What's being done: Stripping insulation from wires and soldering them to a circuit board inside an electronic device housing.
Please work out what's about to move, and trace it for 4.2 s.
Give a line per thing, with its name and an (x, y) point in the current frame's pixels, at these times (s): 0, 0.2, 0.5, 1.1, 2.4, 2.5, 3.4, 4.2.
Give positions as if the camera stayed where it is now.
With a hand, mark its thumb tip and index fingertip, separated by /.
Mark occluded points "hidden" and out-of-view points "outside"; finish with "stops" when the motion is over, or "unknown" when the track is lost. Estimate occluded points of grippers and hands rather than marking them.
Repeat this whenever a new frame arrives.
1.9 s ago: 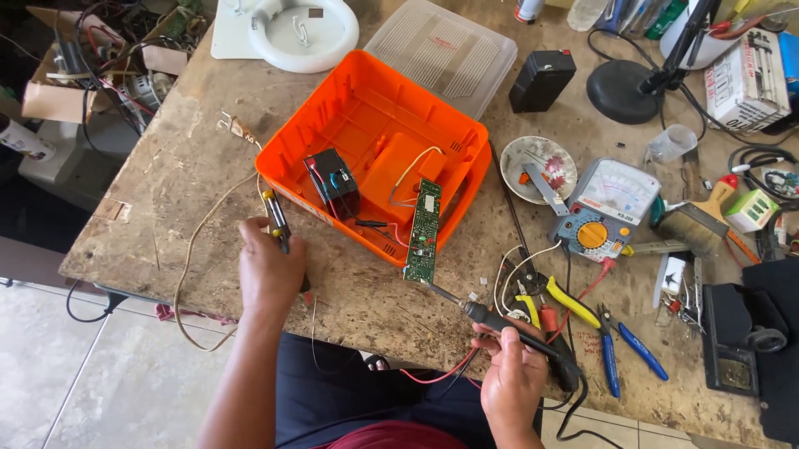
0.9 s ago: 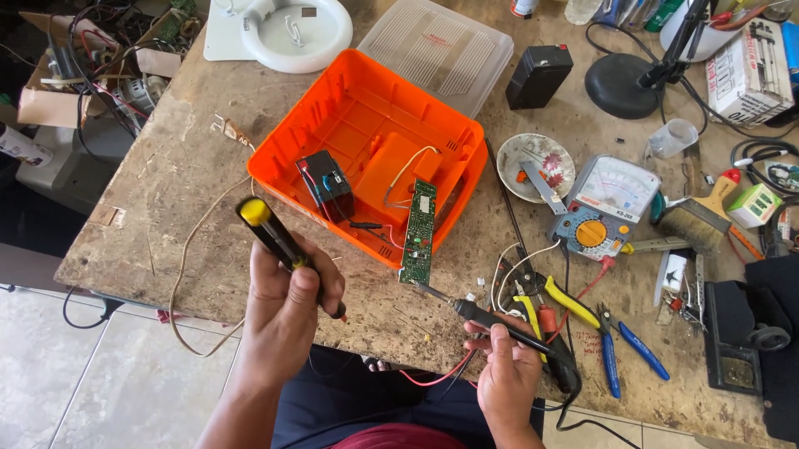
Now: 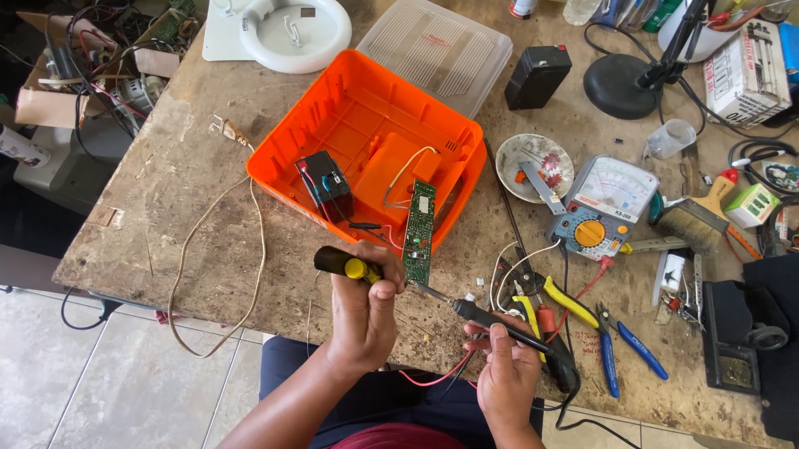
black desoldering pump: (352, 266) (360, 263) (362, 263) (342, 265) (267, 236) (278, 230) stops
black soldering iron: (487, 319) (486, 318) (486, 316) (491, 316) outside outside outside outside
white wire pair with connector: (501, 284) (501, 284) (501, 284) (501, 284) (501, 284) (501, 284) (498, 276) (504, 303)
left hand: (383, 289)/(388, 261) (390, 282)/(394, 257) (391, 282)/(394, 260) (370, 277)/(374, 265) (268, 230)/(236, 215) (271, 226)/(245, 208) (507, 310)/(490, 299) (513, 292)/(530, 283)
right hand: (499, 328)/(491, 318) (498, 327)/(489, 318) (498, 328)/(490, 318) (504, 329)/(496, 319) outside outside (571, 352)/(589, 327) (524, 355)/(513, 334)

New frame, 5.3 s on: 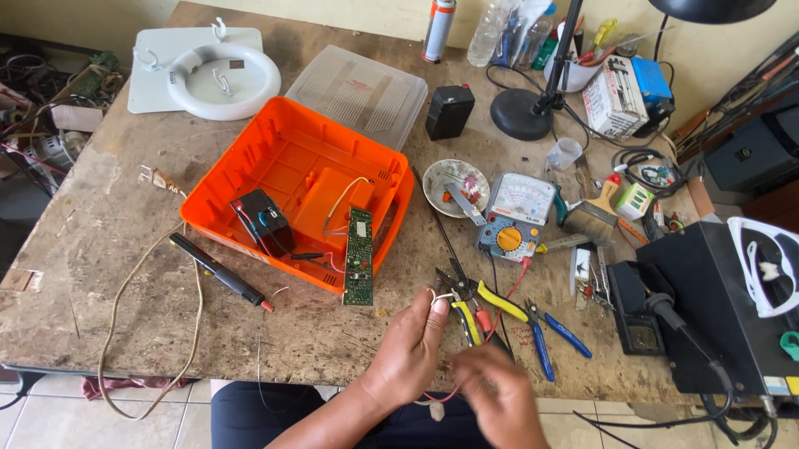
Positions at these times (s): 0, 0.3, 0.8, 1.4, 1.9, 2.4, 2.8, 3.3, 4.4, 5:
white wire pair with connector: (431, 334) (432, 338) (430, 331) (430, 339) (429, 339) (432, 341) (423, 340) (400, 364) (402, 317) (414, 354)
left hand: (446, 305)/(442, 324) (448, 325)/(437, 341) (432, 335)/(422, 348) (430, 345)/(419, 354) (428, 345)/(416, 358) (432, 349)/(418, 364) (421, 341)/(411, 364) (385, 304)/(404, 332) (400, 312)/(415, 304) (409, 292)/(415, 288)
right hand: (453, 376)/(445, 370) (462, 330)/(456, 315) (458, 326)/(450, 322) (462, 326)/(451, 329) (443, 337)/(443, 329) (444, 330)/(453, 337) (480, 307)/(479, 319) (422, 380)/(405, 333) (438, 356)/(429, 323) (449, 336)/(483, 303)

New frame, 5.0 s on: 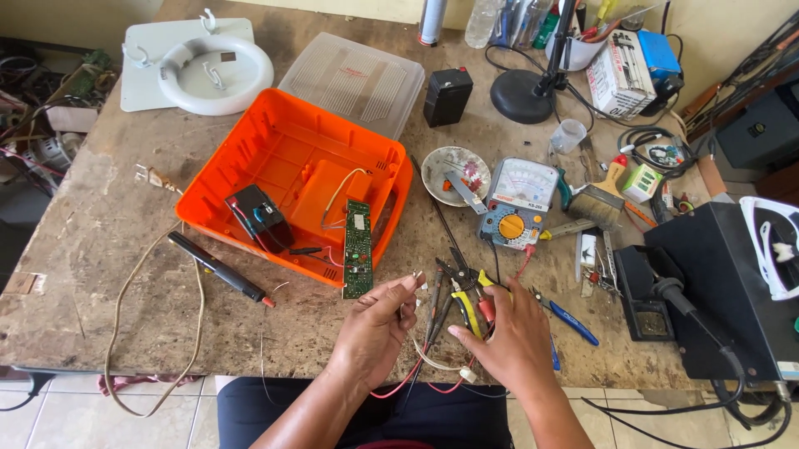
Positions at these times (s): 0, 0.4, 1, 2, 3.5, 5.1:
white wire pair with connector: (418, 345) (411, 347) (414, 357) (411, 342) (406, 333) (387, 335)
yellow-handled wire stripper: (472, 292) (492, 303) (455, 325) (454, 337) (445, 353) (418, 363)
left hand: (410, 284)/(416, 279) (417, 291)/(417, 295) (434, 299)/(436, 305) (427, 316)/(431, 322) (417, 326)/(417, 320) (398, 327)/(397, 321)
right hand: (453, 326)/(488, 292) (492, 327)/(501, 275) (476, 362)/(453, 313) (474, 363)/(453, 326) (462, 375)/(432, 364) (437, 381)/(420, 339)

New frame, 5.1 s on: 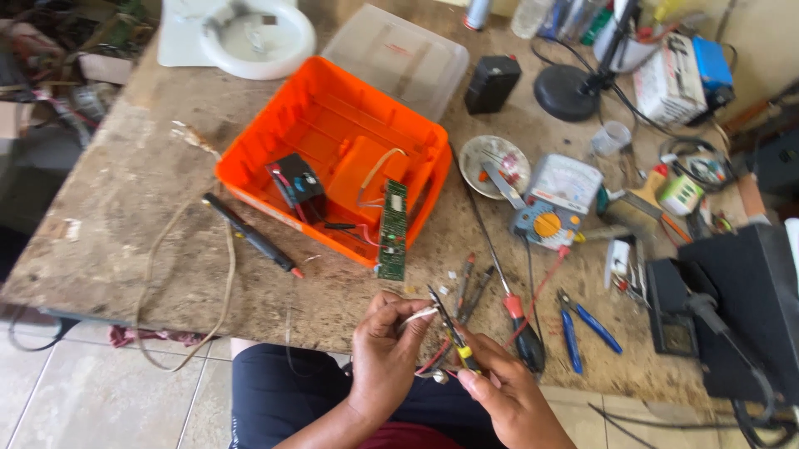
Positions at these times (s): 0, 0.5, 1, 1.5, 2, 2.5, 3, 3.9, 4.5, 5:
white wire pair with connector: (418, 318) (381, 318) (360, 318) (376, 394) (390, 385) (401, 353) (407, 345) (403, 327) (408, 332) (408, 333)
yellow-handled wire stripper: (462, 348) (441, 341) (421, 335) (433, 363) (490, 326) (494, 314) (467, 337) (452, 352) stops
left hand: (430, 312)/(429, 306) (392, 308)/(387, 303) (369, 318)/(362, 335) (420, 341)/(371, 354) (420, 320)/(373, 338) (397, 308)/(407, 320) (424, 318)/(420, 317) (416, 322)/(418, 315) stops

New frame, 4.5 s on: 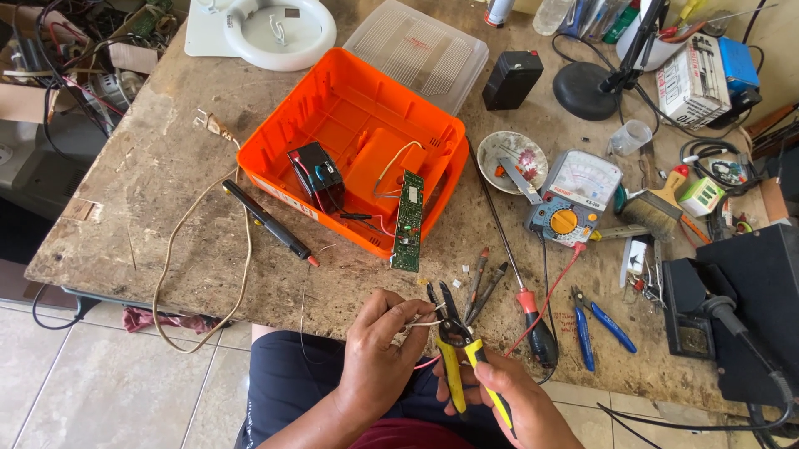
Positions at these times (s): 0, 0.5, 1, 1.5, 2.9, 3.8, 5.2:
white wire pair with connector: (418, 324) (419, 326) (420, 325) (425, 326) (417, 324) (416, 330) (407, 353)
yellow-handled wire stripper: (461, 345) (459, 341) (458, 343) (464, 358) (465, 359) (454, 361) (584, 299)
left hand: (427, 319)/(428, 304) (426, 319)/(426, 306) (427, 315)/(427, 301) (427, 322)/(433, 307) (435, 322)/(435, 313) (443, 339)/(407, 342) (419, 324)/(417, 330)
right hand: (479, 366)/(438, 367) (471, 361)/(436, 358) (462, 365)/(446, 376) (450, 385)/(454, 308) (463, 385)/(450, 381) (449, 388)/(427, 336) (459, 325)/(463, 314)

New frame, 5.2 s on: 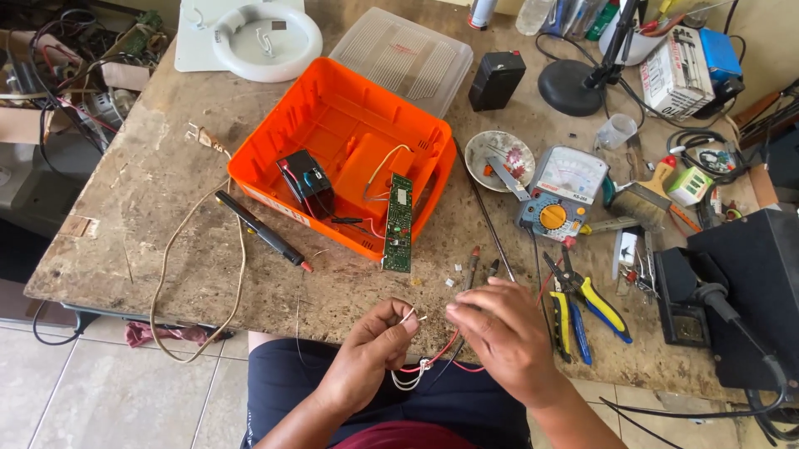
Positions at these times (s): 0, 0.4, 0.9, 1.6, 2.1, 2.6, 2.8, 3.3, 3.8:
white wire pair with connector: (402, 349) (398, 344) (398, 329) (403, 335) (425, 345) (428, 363) (428, 367) (417, 373) (371, 341)
left hand: (412, 321)/(411, 326) (419, 325)/(413, 335) (421, 331)/(412, 338) (422, 338)/(417, 345) (423, 334)/(418, 356) (429, 354)/(423, 376) (429, 359)/(408, 379) (421, 352)/(425, 381) (372, 308)/(389, 323)
right hand: (451, 319)/(453, 308) (440, 328)/(435, 318) (447, 322)/(445, 306) (446, 335)/(444, 319) (450, 344)/(446, 363) (436, 355)/(434, 348) (433, 364)/(437, 373) (448, 366)/(430, 349) (539, 184)/(563, 148)

